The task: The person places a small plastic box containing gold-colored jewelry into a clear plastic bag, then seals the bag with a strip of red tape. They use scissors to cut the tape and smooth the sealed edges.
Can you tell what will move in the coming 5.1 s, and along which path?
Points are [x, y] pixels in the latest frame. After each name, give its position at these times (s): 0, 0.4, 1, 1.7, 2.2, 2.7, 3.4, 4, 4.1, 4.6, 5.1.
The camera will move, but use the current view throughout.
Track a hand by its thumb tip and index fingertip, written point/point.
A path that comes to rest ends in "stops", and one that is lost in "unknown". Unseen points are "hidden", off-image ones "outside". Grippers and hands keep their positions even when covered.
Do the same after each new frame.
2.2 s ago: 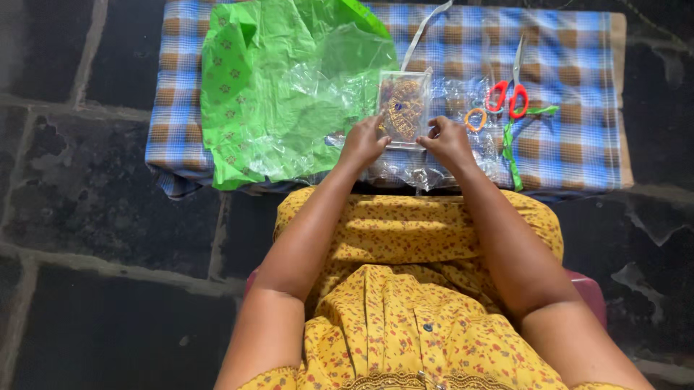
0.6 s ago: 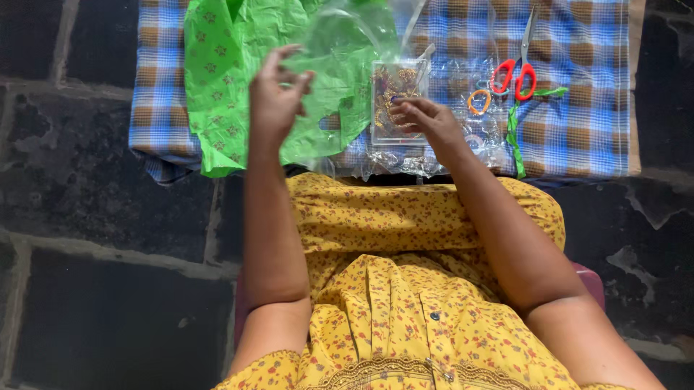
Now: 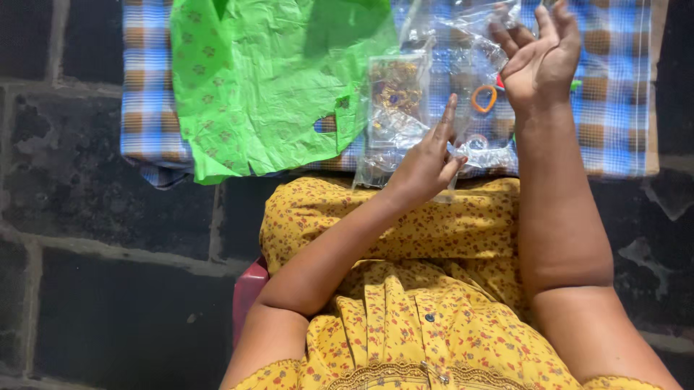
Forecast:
clear plastic bag: [434, 97] [448, 99] [448, 102] [438, 99] [436, 96] [438, 97] [433, 94] [397, 99] [397, 100] [422, 96] [394, 93]
left hand: [465, 163]/[448, 97] [480, 154]/[492, 132] [457, 167]/[451, 113] [460, 171]/[455, 120] [459, 170]/[449, 126] [459, 163]/[452, 125] [446, 142]/[441, 114] [392, 105]/[398, 99] [369, 100]/[374, 89] [441, 67]/[409, 21] [383, 15]/[382, 19]
right hand: [550, 9]/[530, 8] [501, 38]/outside [532, 27]/[518, 26] [424, 83]/[429, 48] [416, 88]/[439, 53] [492, 90]/[513, 70] [465, 92]/[471, 67] [389, 99]/[397, 64] [386, 106]/[393, 68] [379, 132]/[378, 110] [365, 144]/[376, 104]

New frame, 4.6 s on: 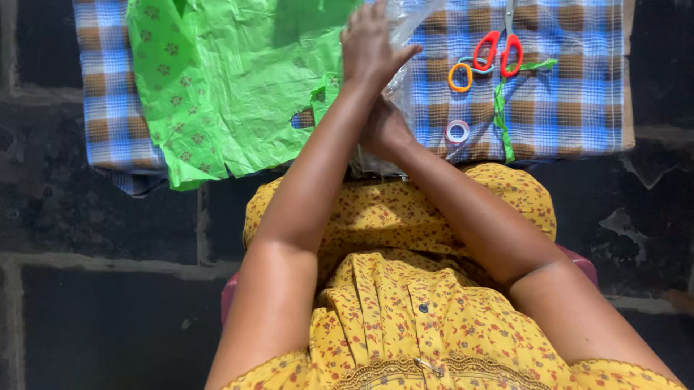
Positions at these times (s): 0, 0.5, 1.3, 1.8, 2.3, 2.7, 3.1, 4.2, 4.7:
small clear plastic box of gold jewelry: [371, 92] [370, 95] [368, 94] [368, 94] [369, 92] [368, 91] [373, 92] [358, 100] [358, 95]
clear plastic bag: [398, 85] [369, 82] [365, 81] [367, 81] [369, 79] [368, 78] [373, 79] [352, 83] [353, 76]
left hand: [415, 52]/[378, 4] outside/[351, 1] outside/[365, 11] [357, 16]/outside outside outside [373, 8]/[375, 2] [321, 51]/[317, 53] [318, 42]/[312, 40]
right hand: [356, 125]/[353, 102] [343, 139]/[351, 96] [344, 140]/[351, 97] [343, 139]/[350, 97] [346, 139]/[350, 93] [348, 139]/[351, 96] [349, 140]/[354, 102] [353, 130]/[367, 77] [343, 148]/[330, 116]

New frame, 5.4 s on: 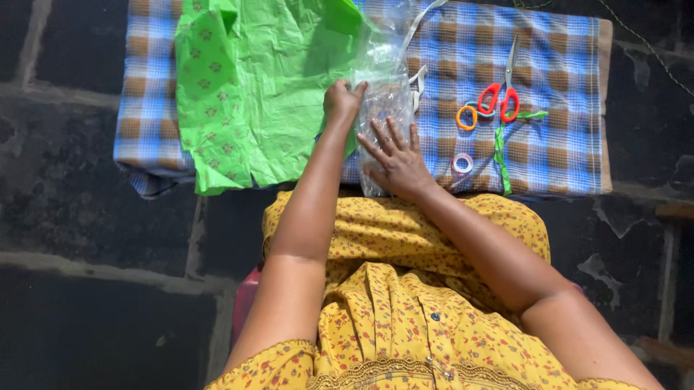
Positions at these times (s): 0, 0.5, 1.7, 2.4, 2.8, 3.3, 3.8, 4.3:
small clear plastic box of gold jewelry: [386, 121] [418, 109] [460, 79] [435, 107] [433, 133] stops
clear plastic bag: [385, 106] [411, 111] [434, 124] [420, 102] [417, 111] [417, 134] stops
left hand: [367, 85]/[349, 91] [399, 81]/[385, 70] [404, 142]/[410, 125] [411, 149]/[390, 137] [402, 168]/[408, 117] [386, 175]/[389, 156] [394, 187]/[379, 164] [410, 183]/[401, 167]
right hand: [363, 171]/[358, 137] [451, 80]/[446, 80] [470, 152]/[462, 139] [438, 138]/[437, 142] [431, 158]/[427, 131] [424, 210]/[425, 188] [430, 154]/[419, 134] [430, 152]/[421, 132]

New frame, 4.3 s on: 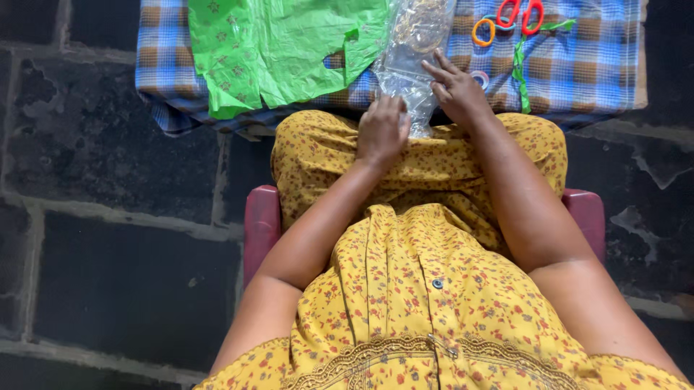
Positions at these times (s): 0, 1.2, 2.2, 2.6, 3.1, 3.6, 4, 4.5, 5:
small clear plastic box of gold jewelry: [418, 32] [418, 32] [413, 16] [427, 16] stops
clear plastic bag: [413, 60] [403, 80] [412, 51] [423, 52] [428, 58] [433, 56] [428, 50] [426, 49] [422, 48]
left hand: [410, 118]/[400, 99] [371, 74]/[364, 74] [392, 35]/[369, 18] [432, 100]/[431, 63] [413, 144]/[430, 120] [405, 137]/[401, 108] [396, 129]/[386, 118] [408, 125]/[394, 119] [396, 103]/[378, 102]
right hand: [434, 85]/[424, 62] [435, 100]/[438, 88] [447, 76]/[457, 48] [439, 104]/[457, 87] [451, 122]/[463, 110] [458, 120]/[459, 115] [464, 113]/[469, 111] [438, 132]/[451, 114] [468, 92]/[471, 76]

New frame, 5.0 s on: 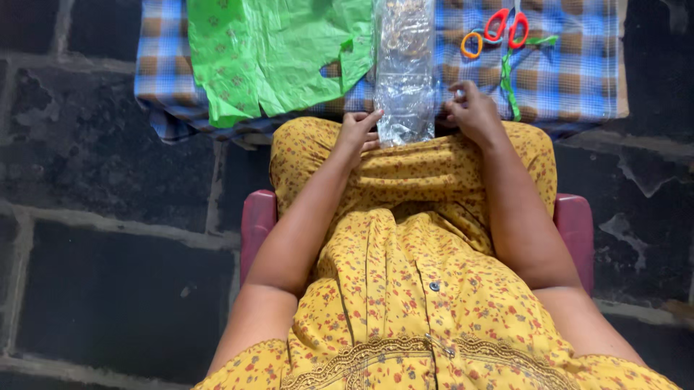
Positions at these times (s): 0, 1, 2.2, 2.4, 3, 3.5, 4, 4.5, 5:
small clear plastic box of gold jewelry: [406, 36] [406, 36] [402, 57] [400, 52] [401, 48] [404, 57] [401, 53] [404, 64] [407, 54]
clear plastic bag: [406, 65] [411, 67] [403, 49] [401, 47] [402, 39] [403, 49] [400, 52] [403, 67] [405, 60]
left hand: [383, 114]/[367, 115] [363, 127]/[380, 82] [387, 84]/[378, 91] [390, 87]/[378, 84] [384, 76]/[377, 78] [384, 71]/[374, 76] [385, 75]/[367, 66] [387, 91]/[368, 69] [381, 76]/[373, 28]
right hand: [448, 104]/[450, 90] [439, 104]/[425, 98] [408, 121]/[433, 83] [405, 113]/[439, 70] [429, 89]/[438, 88] [429, 78]/[435, 92] [426, 69]/[438, 90] [424, 77]/[439, 105] [431, 64]/[442, 102]

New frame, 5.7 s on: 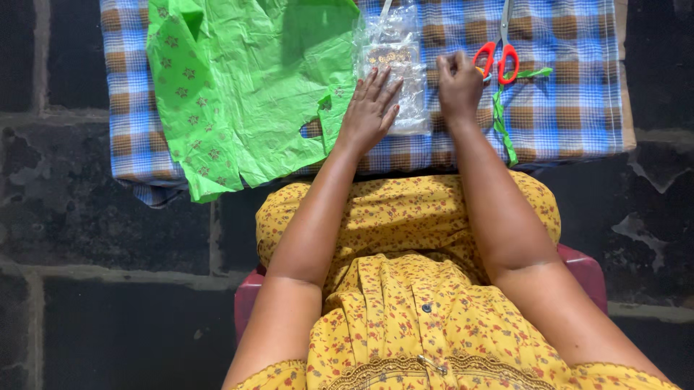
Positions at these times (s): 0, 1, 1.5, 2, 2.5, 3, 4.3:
clear plastic bag: [391, 76] [391, 76] [391, 90] [389, 94] [392, 99] [390, 98] [384, 99]
left hand: [399, 106]/[401, 78] [395, 101]/[386, 69] [381, 98]/[381, 94] [377, 102]/[385, 88] [390, 100]/[387, 99] [394, 132]/[393, 128] [383, 85]/[376, 84]
right hand: [439, 58]/[438, 68] [398, 93]/[419, 53] [397, 112]/[418, 73] [407, 104]/[422, 67] [462, 143]/[465, 123] [438, 119]/[448, 103] [397, 127]/[404, 124]

